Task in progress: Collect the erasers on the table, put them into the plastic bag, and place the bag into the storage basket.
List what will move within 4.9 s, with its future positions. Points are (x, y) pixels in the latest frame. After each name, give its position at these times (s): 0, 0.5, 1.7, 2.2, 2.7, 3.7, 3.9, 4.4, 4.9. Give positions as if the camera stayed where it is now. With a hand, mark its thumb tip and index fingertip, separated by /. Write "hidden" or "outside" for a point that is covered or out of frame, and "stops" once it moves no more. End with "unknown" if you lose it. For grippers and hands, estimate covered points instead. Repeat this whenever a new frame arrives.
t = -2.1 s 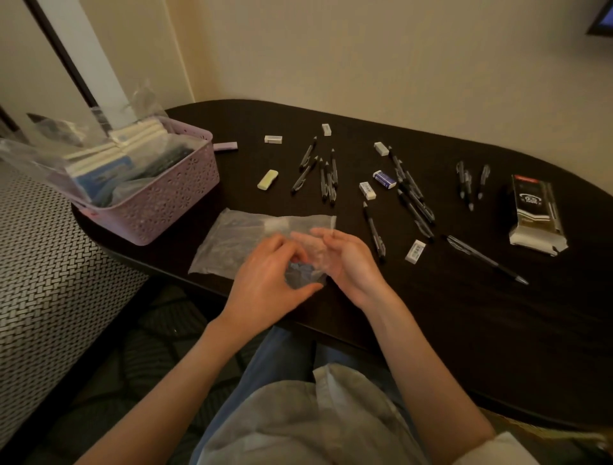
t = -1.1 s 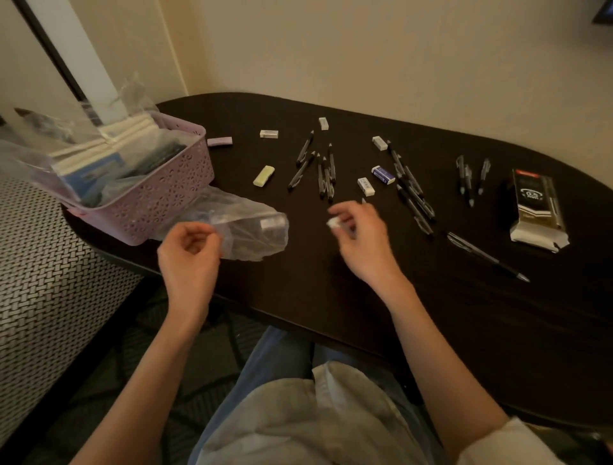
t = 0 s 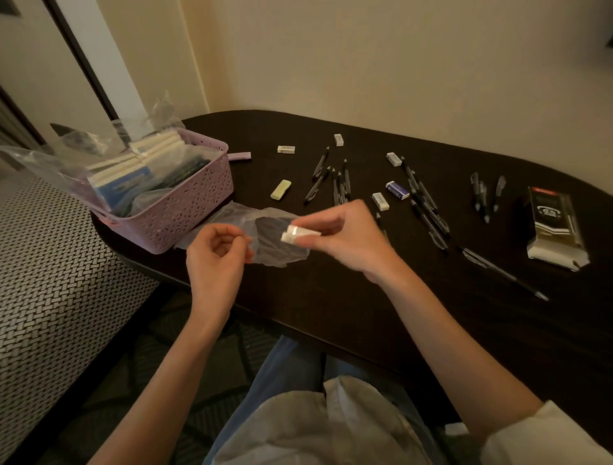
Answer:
clear plastic bag: (251, 233) (257, 229) (287, 230) (281, 233) (282, 235) (270, 243) (271, 240) (269, 249) (271, 253)
white eraser: (300, 235) (279, 232) hidden hidden hidden hidden hidden hidden hidden
white eraser: (380, 201) (380, 201) (377, 198) (392, 185) (324, 208) (285, 223) (285, 221) (282, 216) (280, 216)
blue-sleeved eraser: (397, 190) (397, 190) hidden hidden (316, 213) (266, 245) stops
yellow eraser: (281, 190) (281, 190) (281, 190) (281, 190) (281, 190) (281, 190) (279, 192) (242, 150) (241, 158)
left hand: (241, 235)/(242, 228) (266, 218)/(261, 203) (297, 167)/(300, 167) (295, 177)/(296, 177) (292, 179)/(284, 184) (255, 195)/(255, 206) (258, 188)/(257, 198) stops
right hand: (298, 240)/(291, 220) (272, 236)/(270, 222) (373, 196)/(378, 188) (393, 184)/(393, 174) (322, 217)/(316, 201) (299, 187)/(278, 177) (287, 194)/(272, 187) (245, 150)/(240, 143) (245, 160)/(240, 156)

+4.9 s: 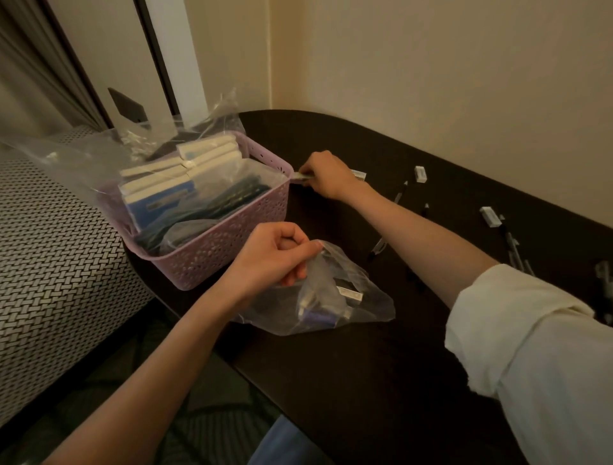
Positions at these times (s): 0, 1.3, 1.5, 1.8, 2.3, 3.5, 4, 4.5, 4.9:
pink eraser: (298, 182) (326, 286) (333, 310) (332, 309) (332, 309) hidden hidden hidden hidden
white eraser: (358, 175) (358, 175) (358, 175) (353, 174) (475, 184) (501, 204) (504, 240) (443, 296) (393, 297)
white eraser: (490, 217) (490, 217) (490, 217) (490, 217) hidden (506, 209) (514, 248) (454, 307) (407, 302)
white eraser: (420, 175) (420, 175) (420, 175) (420, 175) (420, 175) (429, 179) (421, 260) (371, 308) hidden
left hand: (321, 241)/(315, 255) (356, 256)/(349, 281) (355, 234)/(343, 247) (330, 184)/(327, 187) (373, 191)/(369, 183) (436, 189)/(429, 166) (426, 284)/(435, 256) (382, 318)/(381, 297) (352, 268)/(342, 256)
right hand: (306, 182)/(300, 174) (410, 231)/(394, 225) (387, 195)/(375, 177) (358, 182)/(351, 171) (469, 189)/(473, 172) (500, 202)/(501, 191) (505, 234)/(507, 216) (440, 291)/(434, 270) (394, 292)/(394, 275)

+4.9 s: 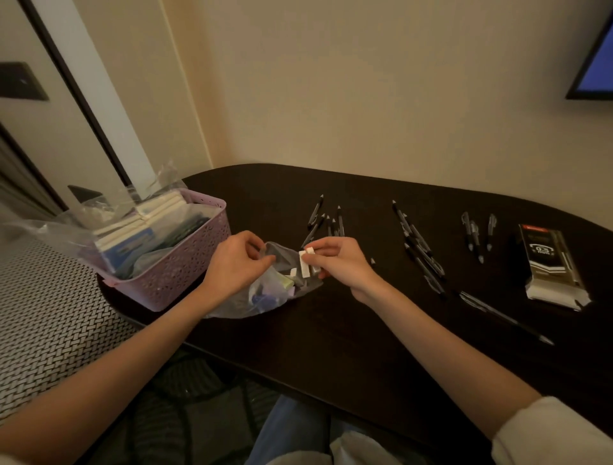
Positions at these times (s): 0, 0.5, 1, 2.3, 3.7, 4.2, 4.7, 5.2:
clear plastic bag: (263, 286) (259, 286) (262, 287) (280, 263) (285, 252) (317, 253) (336, 255) (343, 250)
white eraser: (305, 263) (277, 262) hidden hidden hidden hidden hidden hidden
left hand: (274, 253)/(266, 247) (260, 239)/(266, 258) (261, 238)/(268, 250) (257, 200)/(264, 200) (307, 272)/(255, 223) (280, 239)/(299, 238) (316, 220)/(328, 225) (322, 204)/(329, 205)
right hand: (303, 259)/(303, 249) (275, 273)/(275, 251) (295, 274)/(305, 262) (289, 195)/(282, 181) (286, 200)/(281, 199) (332, 178)/(320, 174) (355, 191)/(370, 183) (369, 210)/(364, 210)

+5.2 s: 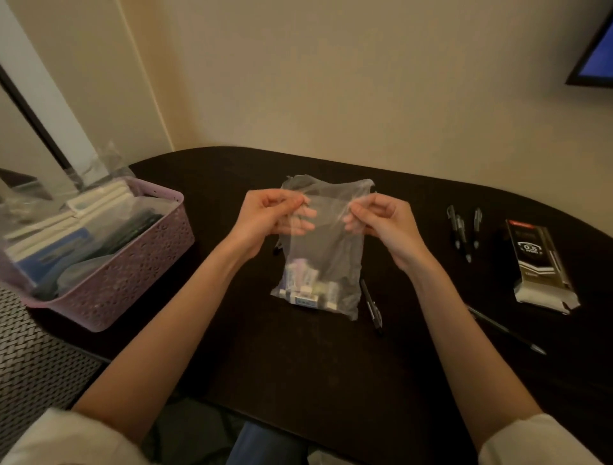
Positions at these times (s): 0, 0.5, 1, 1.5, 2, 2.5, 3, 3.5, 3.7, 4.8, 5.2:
clear plastic bag: (323, 249) (325, 250) (325, 251) (326, 242) (322, 237) (324, 244) (324, 252) (325, 249) (325, 250) (325, 263) (322, 268)
left hand: (299, 200)/(307, 201) (295, 196)/(305, 198) (290, 197)/(299, 201) (318, 265)/(321, 248) (304, 211)/(307, 206) (292, 199)/(298, 195) (287, 207)/(293, 213) (299, 214)/(294, 188) (300, 215)/(300, 208) (301, 240)/(295, 221) (299, 244)/(302, 235)
right hand: (354, 208)/(347, 207) (367, 208)/(360, 205) (373, 206)/(361, 199) (336, 263)/(334, 249) (355, 216)/(353, 213) (362, 206)/(357, 201) (373, 206)/(362, 219) (354, 219)/(352, 208) (355, 222)/(350, 216) (346, 239)/(351, 222) (342, 245)/(343, 239)

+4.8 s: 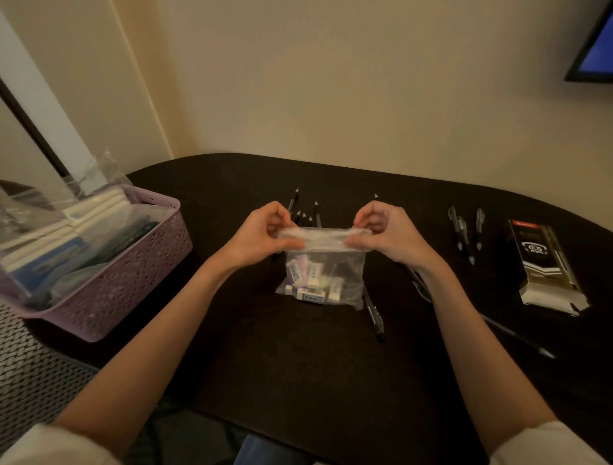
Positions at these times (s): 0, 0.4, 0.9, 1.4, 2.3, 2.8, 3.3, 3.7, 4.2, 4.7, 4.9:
clear plastic bag: (324, 268) (321, 273) (318, 276) (258, 224) (153, 168) (156, 181) (163, 201) (159, 192) (154, 192) (156, 204) (154, 210)
left hand: (300, 244)/(292, 225) (298, 249)/(301, 239) (292, 252)/(298, 242) (217, 196)/(219, 186) (112, 167)/(112, 164) (129, 181)/(133, 180) (140, 220)/(139, 217) (151, 227)/(155, 213) (151, 227)/(153, 214) (136, 232)/(145, 218) (127, 236)/(131, 226)
right hand: (345, 242)/(350, 225) (341, 249)/(342, 242) (332, 264)/(331, 262) (274, 194)/(277, 196) (159, 130)/(161, 123) (156, 153)/(134, 134) (146, 183)/(144, 187) (143, 166)/(141, 172) (132, 176)/(133, 181) (143, 190)/(147, 192) (141, 200)/(140, 199)

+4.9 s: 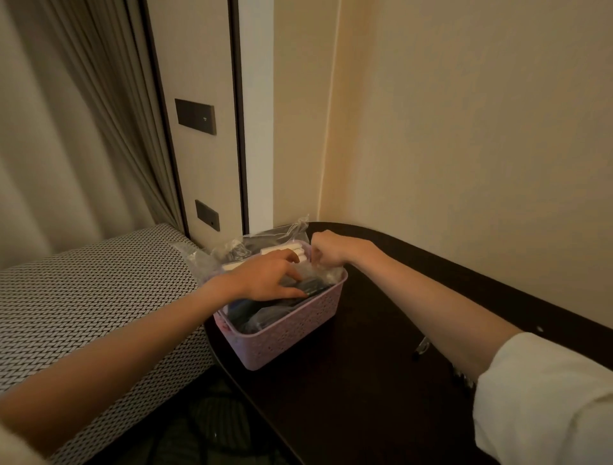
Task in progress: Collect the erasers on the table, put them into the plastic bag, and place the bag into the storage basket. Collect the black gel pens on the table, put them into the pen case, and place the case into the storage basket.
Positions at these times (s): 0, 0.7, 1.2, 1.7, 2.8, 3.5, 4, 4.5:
black cardboard pen box: outside outside outside outside outside (507, 395) (479, 378) (479, 376)
left hand: (306, 292)/(304, 281) (298, 284)/(298, 278) (313, 268)/(313, 243) (472, 349)/(476, 314) (524, 341)/(511, 332) (456, 319)/(463, 334) (431, 312)/(458, 331) (431, 311)/(453, 323)
right hand: (318, 262)/(314, 260) (323, 270)/(317, 271) (373, 255)/(365, 243) (582, 408)/(573, 380) (548, 403)/(567, 379) outside (574, 447)/(566, 422) outside/(560, 461)

